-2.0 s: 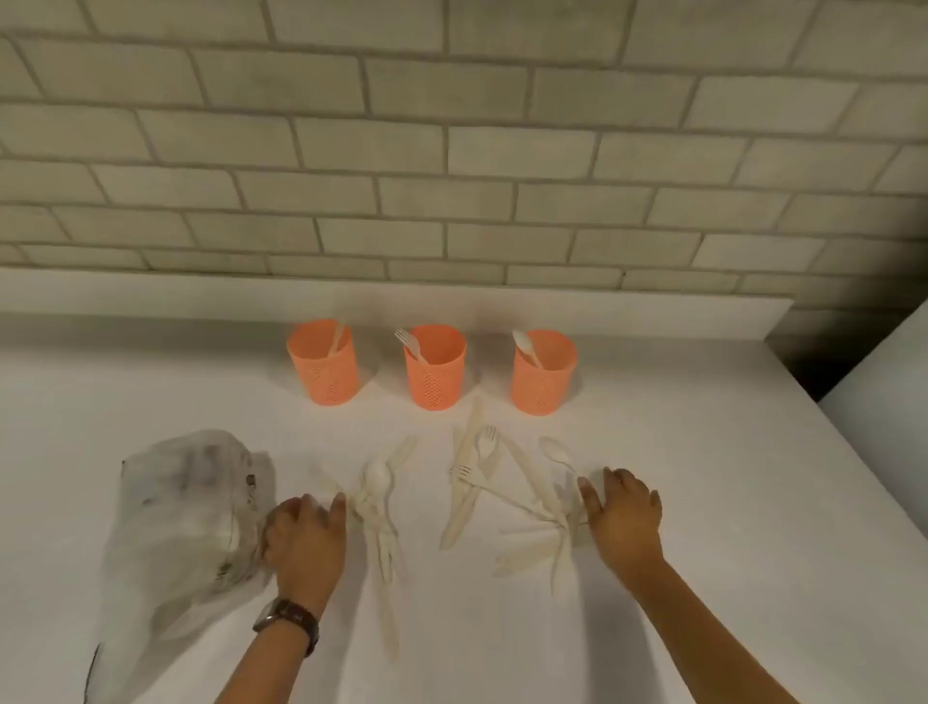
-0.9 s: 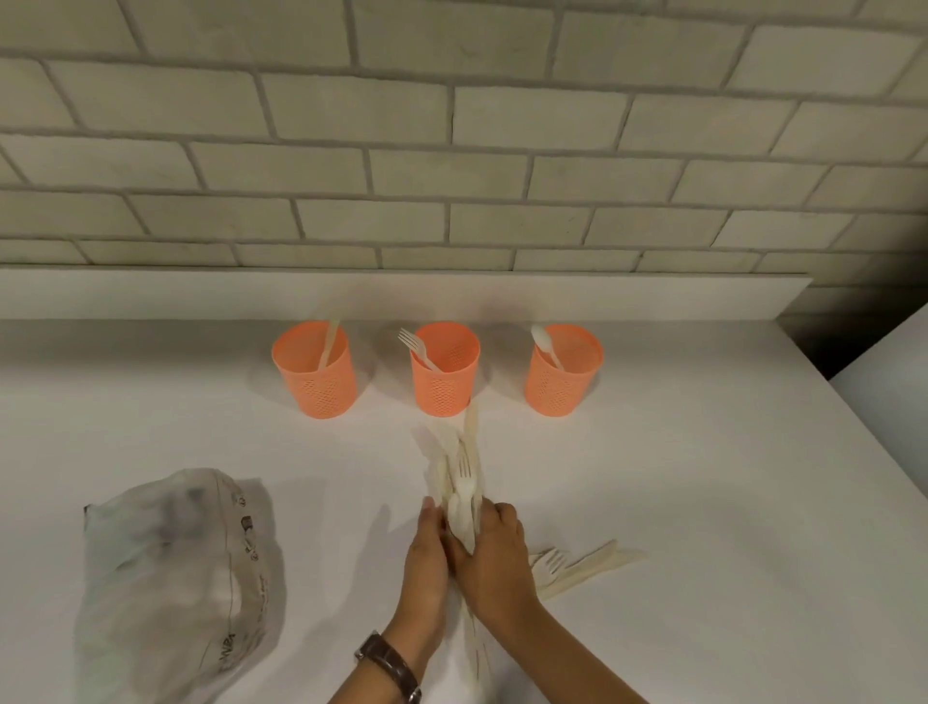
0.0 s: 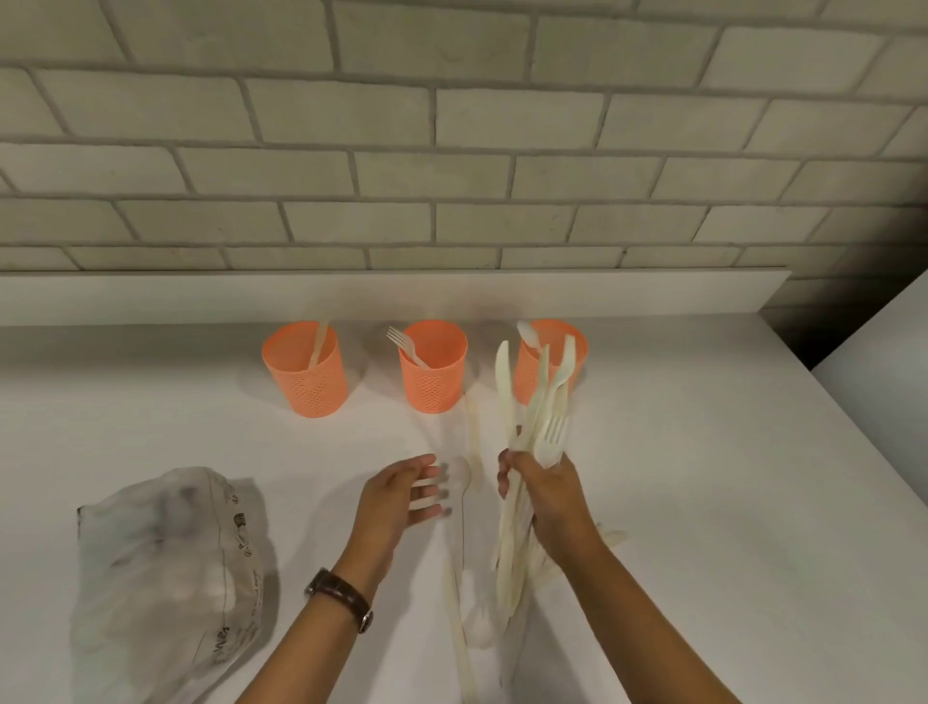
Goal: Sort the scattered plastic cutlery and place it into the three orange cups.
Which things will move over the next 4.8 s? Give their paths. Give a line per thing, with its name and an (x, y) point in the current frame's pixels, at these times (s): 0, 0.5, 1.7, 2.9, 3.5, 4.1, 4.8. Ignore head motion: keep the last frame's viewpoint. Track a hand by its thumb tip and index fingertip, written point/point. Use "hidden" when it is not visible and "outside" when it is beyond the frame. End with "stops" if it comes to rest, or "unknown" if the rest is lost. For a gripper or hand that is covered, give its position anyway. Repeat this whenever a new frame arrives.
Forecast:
bunch of white plastic cutlery: (529, 472) (614, 528) (505, 499) (518, 488) (520, 480) (516, 491) (514, 493)
cream plastic knife: (473, 428) (477, 424) (247, 308) (289, 340) hidden hidden hidden
cream plastic knife: (506, 399) (601, 441) (464, 428) (399, 371) (295, 327) (296, 340) (296, 340)
left hand: (420, 466)/(437, 461) (491, 433)/(461, 428) (246, 307)/(248, 313) (403, 389)/(405, 389) (306, 350)/(294, 339) (516, 493)/(493, 486) (459, 444)/(448, 440)
right hand: (506, 460)/(505, 460) (595, 503)/(596, 498) (478, 473)/(470, 481) (482, 453)/(475, 457) (493, 445)/(484, 455) (496, 443)/(475, 449) (486, 446)/(480, 469)

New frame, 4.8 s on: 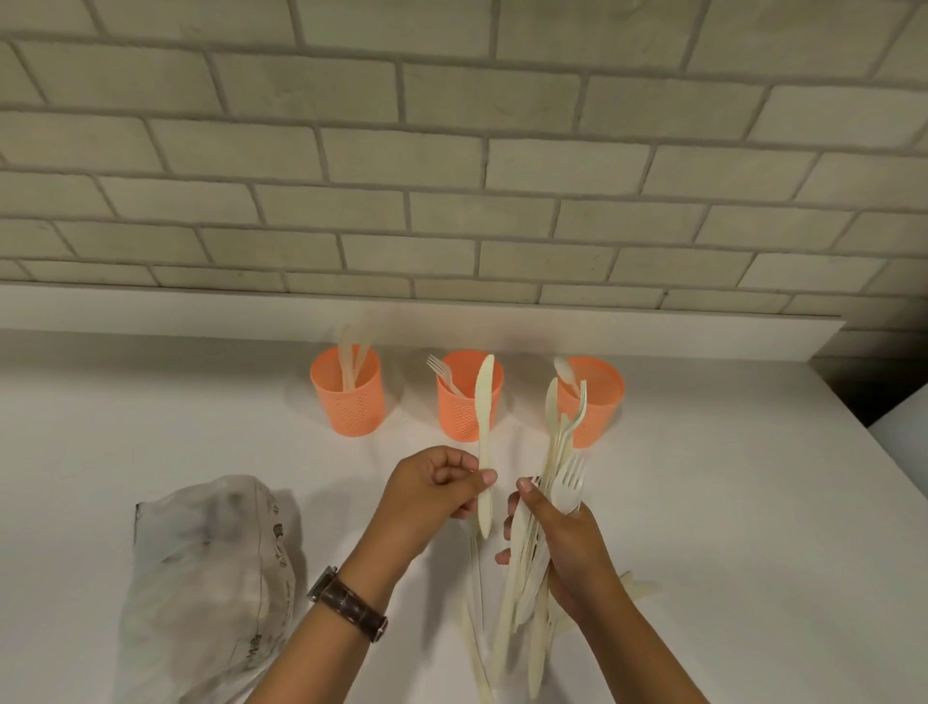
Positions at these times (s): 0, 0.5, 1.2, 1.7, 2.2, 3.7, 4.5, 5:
bunch of white plastic cutlery: (544, 530) (554, 518) (528, 530) (529, 525) (536, 521) (546, 518) (560, 523) (568, 524)
few cream plastic knives: (484, 443) (525, 532) (515, 486) (519, 481) (471, 454) (346, 358) stops
left hand: (492, 475)/(482, 470) (521, 570)/(512, 546) (508, 496)/(527, 497) (523, 519)/(524, 521) (487, 485)/(489, 473) (555, 456)/(545, 464) (526, 529)/(524, 537) (548, 539)/(540, 541)
right hand: (519, 480)/(511, 503) (534, 462)/(528, 488) (525, 471)/(497, 472) (524, 475)/(499, 473) (523, 466)/(501, 471) (528, 470)/(508, 489) (547, 473)/(524, 472) (548, 471)/(532, 471)

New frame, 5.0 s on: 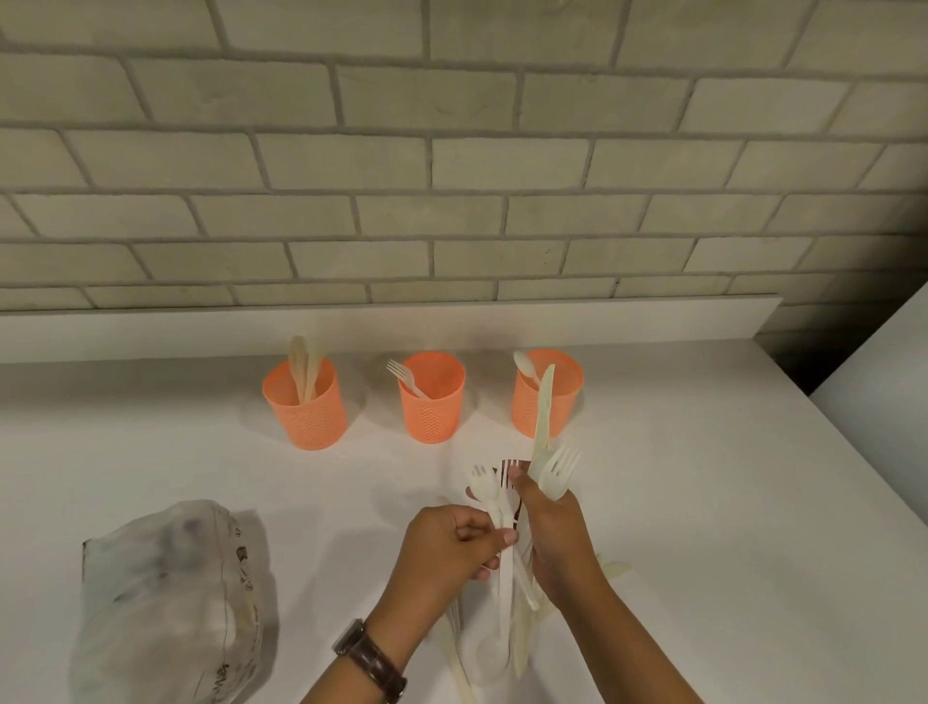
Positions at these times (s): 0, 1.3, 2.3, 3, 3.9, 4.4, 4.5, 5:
bunch of white plastic cutlery: (534, 515) (522, 518) (522, 543) (537, 526) (510, 499) hidden hidden hidden
pair of white plastic forks: (502, 530) (427, 378) (427, 378) hidden hidden hidden hidden hidden
white plastic fork: hidden hidden (448, 460) (432, 373) stops
white plastic spoon: hidden hidden (510, 498) (536, 485) (517, 476) (553, 428) (555, 402) (545, 359)
cream plastic knife: (541, 443) (528, 498) (527, 550) (540, 541) (504, 529) (455, 560) (427, 537) (390, 440)
left hand: (514, 532)/(507, 536) (503, 465)/(492, 448) (451, 446)/(437, 431) (427, 354)/(411, 329) (500, 501)/(522, 543) (436, 590)/(472, 552) (404, 579)/(444, 535) (379, 443)/(406, 428)
right hand: (511, 465)/(496, 467) (484, 521)/(487, 475) (507, 490)/(488, 480) (532, 471)/(510, 465) (517, 465)/(505, 448) (552, 420)/(542, 408) (557, 397)/(550, 387) (550, 351)/(549, 338)

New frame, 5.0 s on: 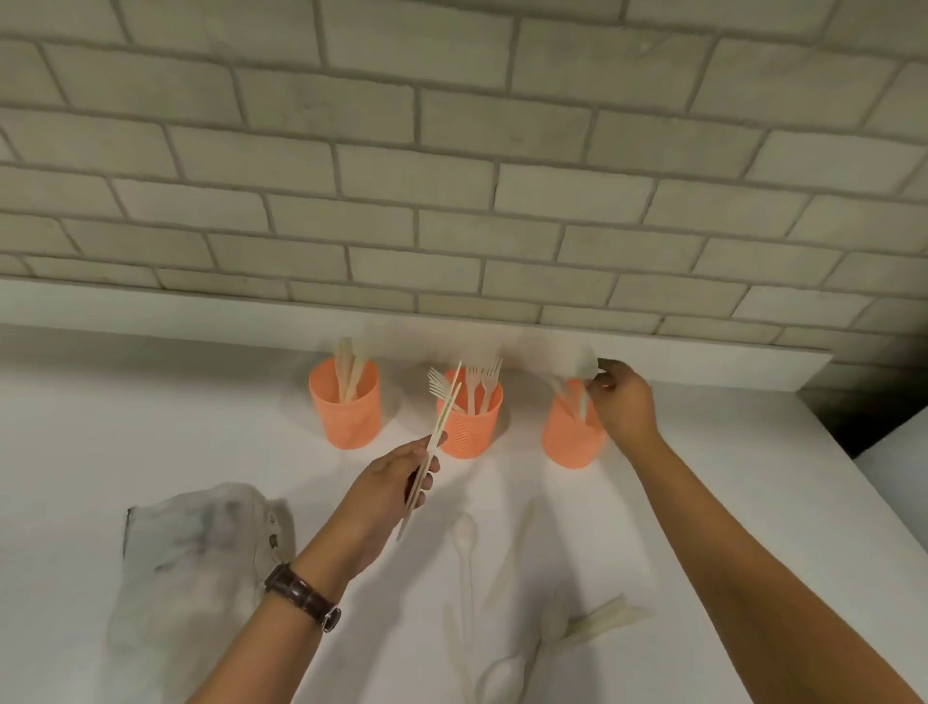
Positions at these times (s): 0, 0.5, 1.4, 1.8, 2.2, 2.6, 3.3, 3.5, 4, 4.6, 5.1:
cream plastic knife: (431, 450) (335, 307) (324, 372) (324, 372) (324, 372) (324, 372) (324, 372) (324, 372) (324, 372) (324, 372) hidden
white plastic spoon: (465, 559) (465, 559) (465, 559) (465, 559) (466, 567) (450, 549) (442, 539) (400, 578) (449, 641) (471, 521) (488, 476)
small bunch of plastic cutlery: (580, 627) (580, 627) (580, 627) (573, 637) (539, 591) (569, 623) (506, 539) (520, 523) (646, 617) (664, 655) (583, 588)
cream plastic knife: hidden hidden (475, 703) outside outside outside (387, 669) (387, 669) (435, 634) (463, 614) (501, 531)
white plastic spoon: (508, 675) (508, 675) (508, 675) (508, 675) (569, 696) outside hidden hidden hidden outside outside
white plastic fork: (545, 660) (545, 660) (545, 660) (545, 660) hidden hidden hidden hidden hidden (608, 686) (600, 640)
left hand: (421, 451)/(448, 440) (346, 324)/(347, 312) (423, 544)/(430, 532) (473, 652)/(431, 598) (473, 631)/(440, 558) (441, 617)/(427, 571) (402, 559)/(405, 557) (357, 602)/(367, 583) (408, 692)/(406, 674) (462, 581)/(494, 580) (482, 538)/(496, 517)
right hand: (593, 381)/(592, 368) (542, 500)/(529, 489) (608, 634)/(600, 614) (566, 604)/(599, 619) (536, 607)/(542, 577) (540, 666)/(551, 622) (486, 537)/(505, 540) (503, 519)/(517, 529) (624, 567)/(616, 582) (635, 534)/(632, 539) (523, 520)/(511, 535)

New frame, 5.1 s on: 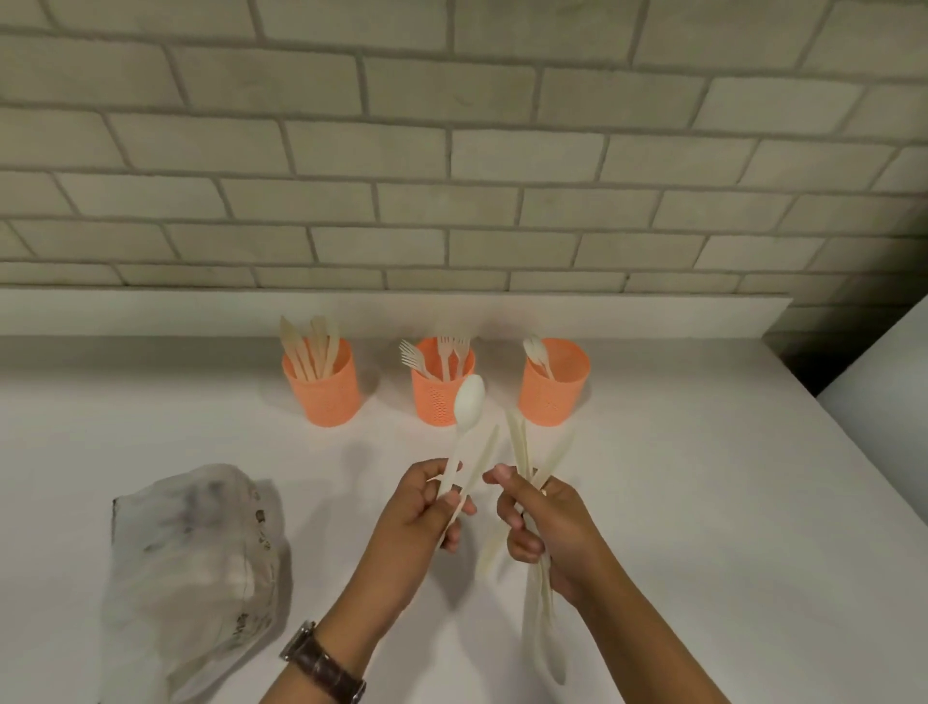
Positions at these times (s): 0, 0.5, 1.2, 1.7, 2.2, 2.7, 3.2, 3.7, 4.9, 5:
white plastic spoon: (460, 433) (487, 355) (561, 354) stops
small bunch of plastic cutlery: (534, 508) (566, 472) (602, 449) (378, 323) (335, 358) (367, 412) (410, 432) (421, 451) (484, 448) (496, 463)
cream plastic knife: (471, 479) (520, 470) (551, 439) (339, 312) (300, 345) hidden hidden hidden hidden hidden
cream plastic knife: (534, 486) (577, 454) (612, 439) (389, 307) (346, 340) (378, 384) (267, 304) (299, 344) hidden hidden
white plastic spoon: (548, 631) (567, 571) (592, 547) (460, 498) (342, 453) (359, 509) (402, 530) (406, 533) (346, 362) (401, 323)
white plastic fork: (556, 562) (556, 538) (583, 516) (506, 511) (423, 506) (333, 501) (359, 512) (381, 522) (456, 529) (462, 529)
left hand: (455, 488)/(467, 468) (473, 383)/(480, 381) (528, 337)/(529, 334) (245, 378)/(259, 376) (216, 384)/(232, 381) (343, 417)/(334, 400) (229, 282)/(241, 274) (292, 349)/(293, 319) (330, 348)/(327, 327) (387, 310)/(380, 289)
right hand: (492, 468)/(483, 484) (546, 438)/(532, 440) (581, 417)/(566, 423) (364, 292)/(362, 301) (321, 320)/(319, 327) (359, 357)/(351, 366) (436, 370)/(399, 384) (452, 390)/(418, 398) (508, 397)/(477, 396) (514, 405)/(480, 410)

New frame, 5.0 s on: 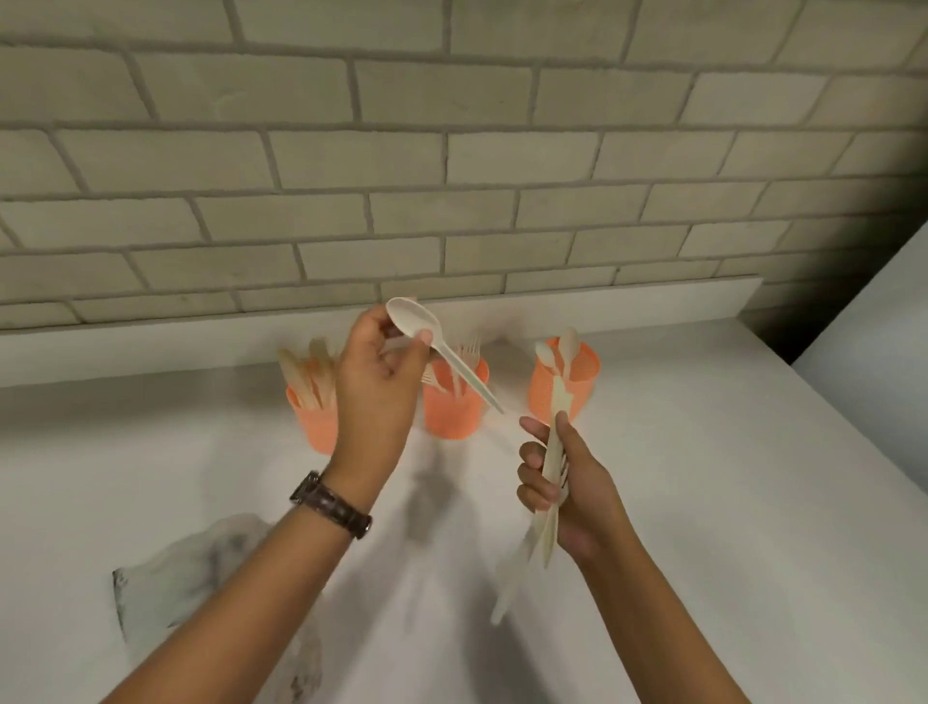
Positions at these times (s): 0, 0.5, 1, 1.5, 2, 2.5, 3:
small bunch of plastic cutlery: (551, 479) (697, 472) (690, 446) (608, 494) (446, 444) (297, 343) (333, 374)
white plastic spoon: (439, 345) (573, 334) (571, 355) (571, 355) (571, 355) (571, 355) hidden
white plastic fork: (525, 552) (683, 530) (685, 520) (628, 578) (598, 559) (565, 515) (587, 400)
left hand: (424, 333)/(421, 313) (571, 319)/(571, 308) (608, 392)/(611, 402) (587, 472)/(592, 478) (439, 438)/(439, 441) (304, 345)/(294, 343) (392, 400)/(398, 406)
right hand: (553, 415)/(518, 424) (669, 427)/(635, 437) (660, 402)/(618, 414) (578, 439)/(533, 460) (553, 444)/(528, 489) (545, 479)/(515, 450) (576, 357)/(562, 351)

